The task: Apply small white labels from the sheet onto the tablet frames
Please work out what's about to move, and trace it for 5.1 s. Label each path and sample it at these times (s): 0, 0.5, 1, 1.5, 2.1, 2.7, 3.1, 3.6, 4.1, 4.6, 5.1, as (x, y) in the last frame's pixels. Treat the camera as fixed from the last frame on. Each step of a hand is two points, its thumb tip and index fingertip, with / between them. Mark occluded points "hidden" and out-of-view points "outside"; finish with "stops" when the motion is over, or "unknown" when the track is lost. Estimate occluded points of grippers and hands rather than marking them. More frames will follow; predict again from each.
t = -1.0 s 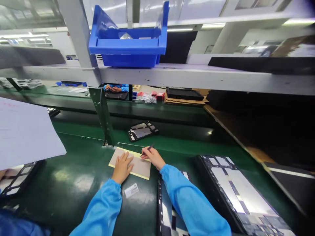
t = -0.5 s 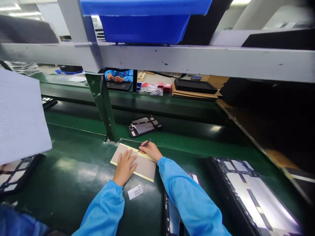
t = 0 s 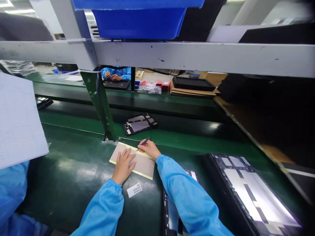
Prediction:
black tweezers: (143, 144) (195, 192) outside outside (204, 225) (140, 144) (140, 145) (205, 220) outside outside outside
black and silver tablet frame: (175, 206) (175, 206) (177, 198) (178, 199) (179, 201) (179, 213) (179, 213) (179, 213) (179, 198) stops
left hand: (154, 157)/(156, 151) (158, 154)/(158, 148) outside/(193, 202) outside/(193, 201) outside (152, 156)/(152, 152) (152, 157)/(152, 152) (190, 202)/(188, 186) outside/(210, 219) stops
right hand: (156, 141)/(160, 140) (209, 197)/(208, 191) outside outside (224, 229)/(221, 224) (155, 139)/(160, 139) (154, 139)/(158, 140) (227, 230)/(224, 226) outside outside outside

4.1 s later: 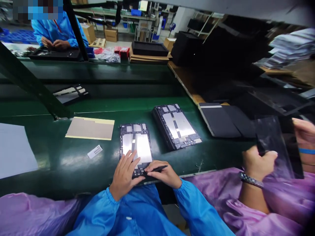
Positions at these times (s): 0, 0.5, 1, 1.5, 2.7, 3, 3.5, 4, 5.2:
black tweezers: (157, 169) (156, 171) (159, 173) (159, 172) (112, 145) (118, 150) (116, 152) (163, 181) (156, 185)
small white label sheet: (94, 151) (94, 151) (94, 151) (94, 151) (92, 163) (98, 163) (100, 163) (88, 154) (89, 152)
black and silver tablet frame: (136, 149) (136, 149) (136, 150) (136, 149) (134, 158) (134, 158) (134, 158) (134, 158) (137, 146)
left hand: (162, 170)/(160, 154) (162, 170)/(160, 154) (162, 169)/(160, 154) (162, 169)/(160, 154) (123, 147)/(123, 147) (129, 148)/(129, 150) (131, 149)/(130, 150) (127, 155)/(124, 149) (156, 171)/(156, 170)
right hand: (168, 169)/(167, 168) (168, 171)/(166, 170) (169, 172)/(167, 173) (169, 171)/(168, 170) (125, 141)/(126, 139) (130, 146)/(131, 144) (128, 148)/(129, 147) (170, 170)/(171, 170) (166, 175)/(167, 174)

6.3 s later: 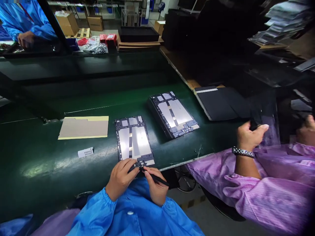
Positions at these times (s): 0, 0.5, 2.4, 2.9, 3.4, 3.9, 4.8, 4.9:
black tweezers: (156, 178) (174, 175) (175, 130) (160, 141) (103, 153) (102, 156) (166, 174) (164, 174)
small white label sheet: (86, 153) (86, 153) (86, 153) (86, 153) (83, 168) (85, 167) (88, 152) (88, 152)
black and silver tablet frame: (133, 142) (133, 142) (82, 99) stops
black and silver tablet frame: (174, 113) (174, 113) (156, 130) (141, 147) (141, 147) (141, 147) (137, 145) (137, 143)
left hand: (156, 165)/(159, 163) (157, 166)/(160, 165) (168, 130)/(158, 122) (124, 154)/(126, 145) (116, 148)/(115, 138) (115, 148)/(115, 138) (161, 163)/(162, 157) (161, 162)/(162, 157)
right hand: (165, 167)/(166, 166) (189, 164)/(182, 166) (188, 122)/(185, 123) (167, 127)/(164, 134) (113, 145)/(116, 141) (113, 146)/(113, 146) (175, 162)/(175, 163) (174, 163)/(173, 164)

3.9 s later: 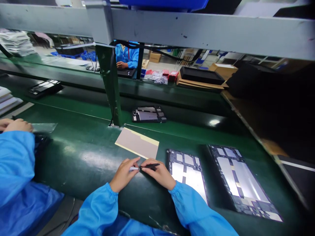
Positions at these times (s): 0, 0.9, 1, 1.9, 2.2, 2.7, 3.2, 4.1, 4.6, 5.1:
black tweezers: (150, 167) outside (209, 235) (206, 235) (206, 235) (205, 235) (205, 234) (205, 235) (204, 178) (150, 132)
small white label sheet: (134, 168) (142, 158) stops
black and silver tablet frame: (187, 177) (182, 174) (181, 171) (182, 170) (182, 169) (182, 169) (182, 168) (183, 169) (185, 180) (185, 180)
left hand: (157, 163)/(160, 154) (208, 217)/(211, 209) (207, 215)/(210, 208) (207, 214)/(207, 208) (206, 213)/(206, 207) (206, 213)/(205, 208) (207, 214)/(207, 213) (207, 214)/(209, 214) (166, 151)/(167, 147) (159, 146)/(157, 136)
right hand: (162, 163)/(161, 162) (228, 230)/(227, 230) (227, 230)/(224, 230) (220, 228)/(221, 229) (220, 228)/(221, 229) (219, 228)/(220, 228) (219, 228)/(220, 228) (218, 227)/(219, 227) (211, 174)/(210, 169) (163, 129)/(166, 126)

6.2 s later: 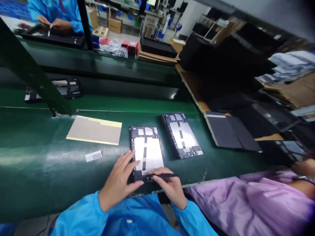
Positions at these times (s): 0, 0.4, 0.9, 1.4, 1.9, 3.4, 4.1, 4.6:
black tweezers: (163, 176) (160, 169) (159, 171) (164, 173) (102, 119) (170, 171) (168, 174) (169, 178)
black and silver tablet frame: (148, 153) (146, 151) (145, 151) (145, 150) (148, 164) (145, 151) stops
left hand: (158, 171)/(158, 154) (162, 176)/(159, 151) (162, 176)/(159, 151) (162, 178)/(159, 153) (119, 132)/(120, 125) (169, 174)/(171, 155) stops
right hand: (174, 168)/(175, 167) (173, 173)/(172, 169) (173, 174)/(172, 172) (177, 173)/(175, 171) (119, 113)/(125, 111) (183, 174)/(181, 170) (181, 177)/(178, 174) (182, 178)/(178, 175)

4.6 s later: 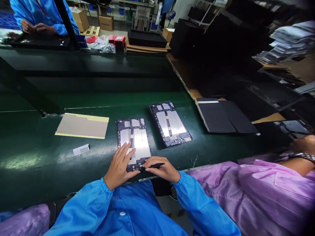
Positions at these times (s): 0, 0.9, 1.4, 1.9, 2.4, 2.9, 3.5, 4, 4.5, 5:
black tweezers: (155, 166) hidden hidden (173, 136) (157, 139) (106, 141) (99, 148) (97, 153) (162, 182) (160, 177)
small white label sheet: (81, 150) (81, 150) (81, 150) (81, 150) (81, 150) (80, 168) (77, 165) (78, 166) (85, 152) (85, 152)
black and silver tablet frame: (133, 144) (112, 91) (94, 98) stops
black and silver tablet frame: (171, 123) (171, 123) (167, 118) (157, 137) (129, 154) (129, 154) (129, 154) (129, 154) (129, 154) (134, 142)
left hand: (157, 164)/(156, 144) (133, 75)/(131, 74) (162, 99)/(160, 94) unknown
right hand: (166, 165)/(164, 163) (129, 103)/(129, 104) (194, 109)/(194, 108) (187, 127)/(184, 129) (164, 126)/(160, 129) (112, 127)/(118, 132) (112, 141)/(113, 140) (111, 143)/(110, 144) (172, 173)/(172, 172) (171, 167)/(170, 167)

